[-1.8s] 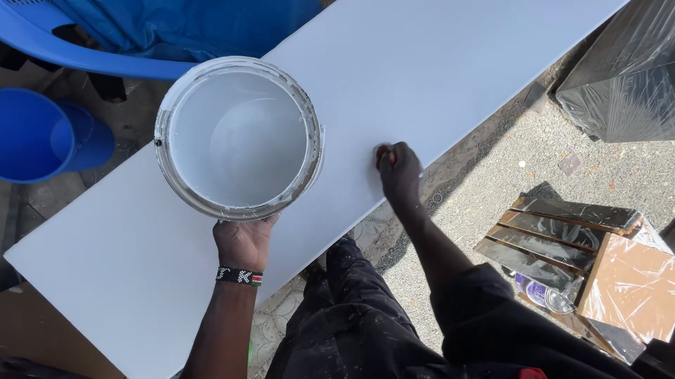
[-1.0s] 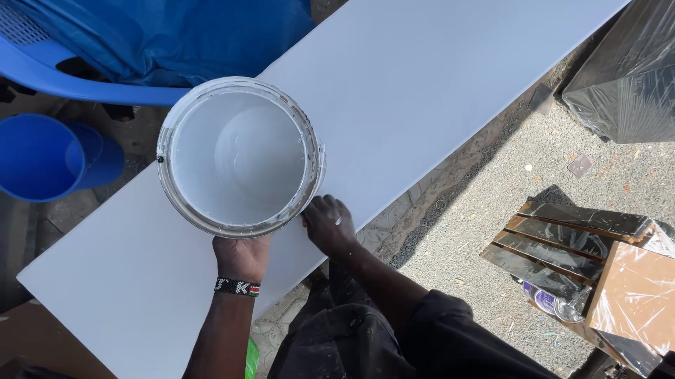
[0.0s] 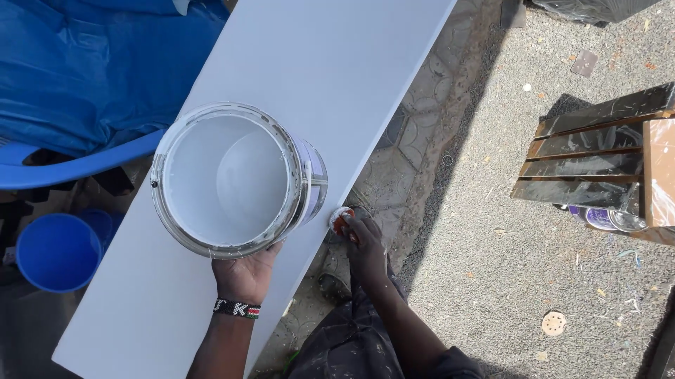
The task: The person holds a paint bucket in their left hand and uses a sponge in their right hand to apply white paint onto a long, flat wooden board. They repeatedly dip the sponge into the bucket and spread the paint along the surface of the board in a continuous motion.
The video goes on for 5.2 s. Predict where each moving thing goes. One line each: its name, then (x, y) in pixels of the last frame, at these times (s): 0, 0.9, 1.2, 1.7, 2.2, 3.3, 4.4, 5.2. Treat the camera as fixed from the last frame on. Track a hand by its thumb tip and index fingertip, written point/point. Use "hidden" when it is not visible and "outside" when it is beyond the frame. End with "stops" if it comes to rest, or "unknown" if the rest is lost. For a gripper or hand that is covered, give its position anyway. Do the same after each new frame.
white paint bucket: (236, 181) (288, 112) (290, 81) (301, 87) (344, 23) (330, 4) (332, 228) (335, 261)
paint-covered orange sponge: (341, 221) (421, 74) (420, 72) (376, 149) (427, 54) (428, 49) (303, 324) (327, 280)
left hand: (233, 231)/(235, 205) (277, 141)/(278, 123) (287, 123)/(281, 102) (299, 140)/(297, 116) (333, 48)/(333, 45) (320, 36)/(324, 35) (292, 278)/(267, 239) (294, 309)/(274, 260)
right hand: (345, 229)/(346, 218) (425, 82)/(419, 75) (426, 74)/(427, 78) (379, 161)/(377, 144) (432, 64)/(430, 46) (429, 46)/(427, 42) (306, 333)/(296, 313) (326, 272)/(324, 265)

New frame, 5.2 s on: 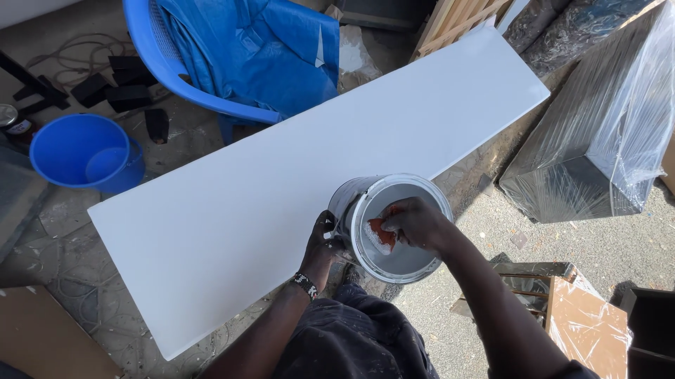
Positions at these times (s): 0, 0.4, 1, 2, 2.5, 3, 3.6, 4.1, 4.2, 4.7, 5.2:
white paint bucket: (388, 226) (376, 211) (369, 172) (270, 91) (261, 67) (266, 52) (276, 50) (278, 63) (281, 64) (288, 61) (291, 69)
paint-covered orange sponge: (382, 233) (388, 228) (421, 166) (353, 117) (299, 150) (291, 145) (338, 111) (326, 132) (377, 107) (387, 112) (378, 124)
left hand: (347, 246)/(338, 215) (346, 231)/(334, 205) (351, 206)/(325, 188) (275, 127)/(267, 121) (267, 110)/(263, 109) (274, 95)/(262, 92) (279, 92)/(267, 88) (283, 109)/(277, 105) (286, 111)/(280, 108) (291, 98)/(288, 98) (290, 106)/(286, 102)
right hand: (388, 224)/(383, 224) (393, 223)/(382, 216) (413, 157)/(408, 164) (355, 114)/(355, 116) (297, 151)/(297, 147) (291, 148)/(289, 140) (338, 115)/(338, 108) (329, 139)/(325, 129) (380, 109)/(379, 103) (387, 113)/(388, 111) (378, 125)/(382, 123)

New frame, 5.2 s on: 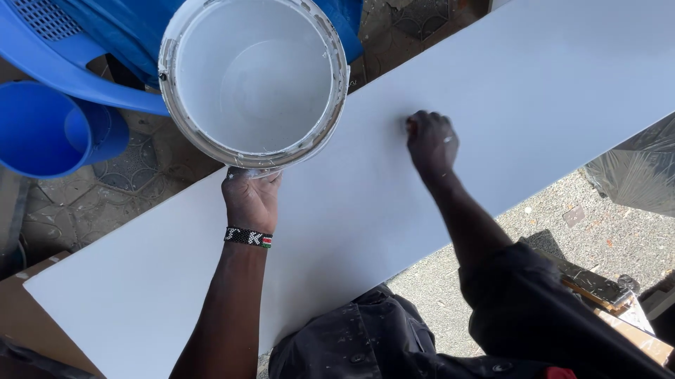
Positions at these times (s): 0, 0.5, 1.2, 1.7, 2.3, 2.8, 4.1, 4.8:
white paint bucket: (254, 78) (283, 113) (401, 219) (405, 232) (381, 227) (339, 194) (257, 92) (269, 99)
paint-covered orange sponge: (411, 126) (363, 216) (378, 254) (385, 257) (398, 290) (483, 230) (322, 202) (424, 138)
left hand: (253, 155)/(249, 139) (275, 186)/(252, 156) (347, 266)/(321, 216) (345, 274)/(322, 218) (333, 265)/(303, 215) (296, 252)/(279, 207) (250, 162)/(239, 139) (261, 166)/(253, 142)
right hand: (411, 128)/(417, 125) (368, 208)/(362, 208) (383, 256)/(378, 236) (388, 253)/(381, 236) (398, 277)/(384, 276) (508, 219)/(488, 227) (321, 212)/(318, 204) (425, 134)/(429, 135)

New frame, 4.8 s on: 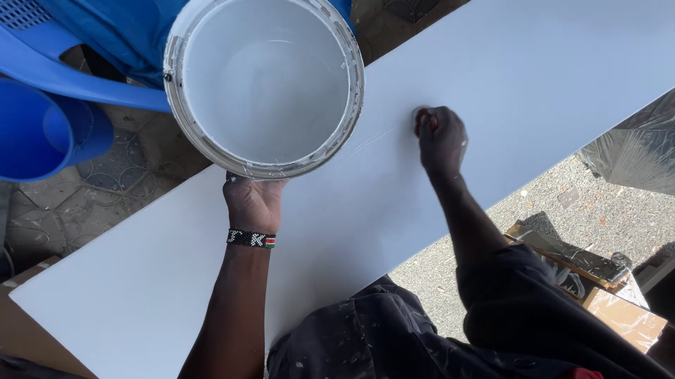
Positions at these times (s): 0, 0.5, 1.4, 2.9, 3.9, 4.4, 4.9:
white paint bucket: (264, 82) (262, 84) (267, 105) (399, 302) (391, 296) (383, 277) (292, 188)
paint-covered orange sponge: (424, 122) (399, 123) (401, 158) (380, 328) (401, 366) (405, 357) (415, 203)
left hand: (258, 156)/(248, 130) (251, 155)/(241, 131) (244, 170)/(234, 146) (343, 337)/(319, 285) (342, 330)/(316, 279) (333, 310)/(308, 261) (269, 245)/(246, 214)
right hand: (425, 118)/(429, 119) (398, 118)/(400, 119) (403, 159)/(404, 153) (386, 334)/(380, 313) (406, 364)/(389, 346) (399, 339)/(390, 341) (426, 200)/(422, 203)

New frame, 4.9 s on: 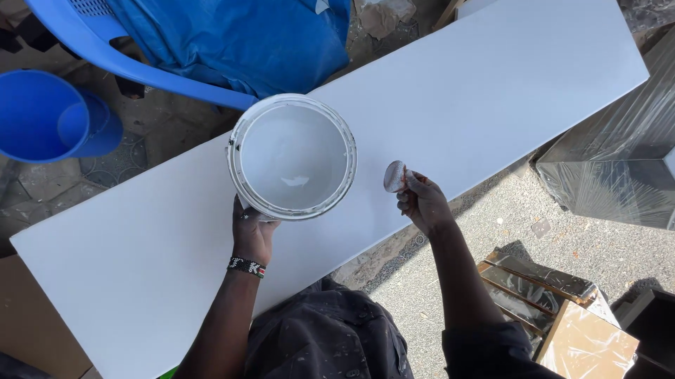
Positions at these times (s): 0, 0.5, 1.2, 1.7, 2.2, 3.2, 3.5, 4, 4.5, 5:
white paint bucket: (291, 158) (276, 108) (277, 106) (275, 104) (274, 106) (261, 110) (265, 120) (280, 163) (336, 220) (373, 257)
paint-covered orange sponge: (397, 178) (347, 190) (362, 180) (353, 184) (353, 178) (301, 198) (371, 151) (367, 228) (449, 275) (379, 306)
left hand: (266, 205)/(248, 180) (260, 161)/(249, 143) (257, 162)/(253, 148) (259, 157)/(253, 139) (256, 160)/(249, 139) (240, 156)/(238, 146) (243, 163)/(244, 151) (260, 215)/(248, 193) (305, 273)/(288, 232) (324, 294)/(308, 248)
right hand: (406, 175)/(402, 178) (344, 190)/(346, 188) (362, 184)/(363, 181) (354, 191)/(354, 183) (354, 183)/(355, 177) (302, 200)/(302, 195) (369, 149)/(373, 148) (375, 226)/(373, 219) (465, 273)/(453, 261) (386, 314)/(378, 291)

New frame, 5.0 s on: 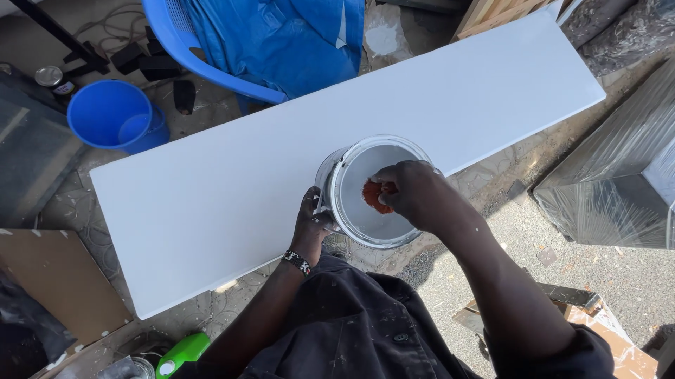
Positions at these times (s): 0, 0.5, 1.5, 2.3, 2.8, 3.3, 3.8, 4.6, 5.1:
white paint bucket: (376, 192) (391, 199) (385, 203) (387, 209) (379, 207) (334, 215) (251, 211) (236, 178) (232, 164)
paint-covered orange sponge: (378, 195) (373, 207) (393, 227) (379, 214) (383, 232) (342, 240) (355, 239) (312, 223) (350, 209)
left hand: (334, 217)/(324, 187) (344, 219)/(333, 184) (342, 223)/(326, 191) (343, 231)/(324, 195) (337, 229)/(320, 197) (296, 237)/(288, 206) (207, 242)/(204, 210) (214, 221)/(213, 204) (214, 207)/(213, 192)
right hand: (383, 197)/(378, 186) (376, 209)/(372, 199) (400, 216)/(387, 213) (374, 210)/(369, 207) (393, 220)/(379, 218) (344, 224)/(332, 230) (365, 242)/(344, 237) (311, 223)/(313, 219) (348, 208)/(351, 207)

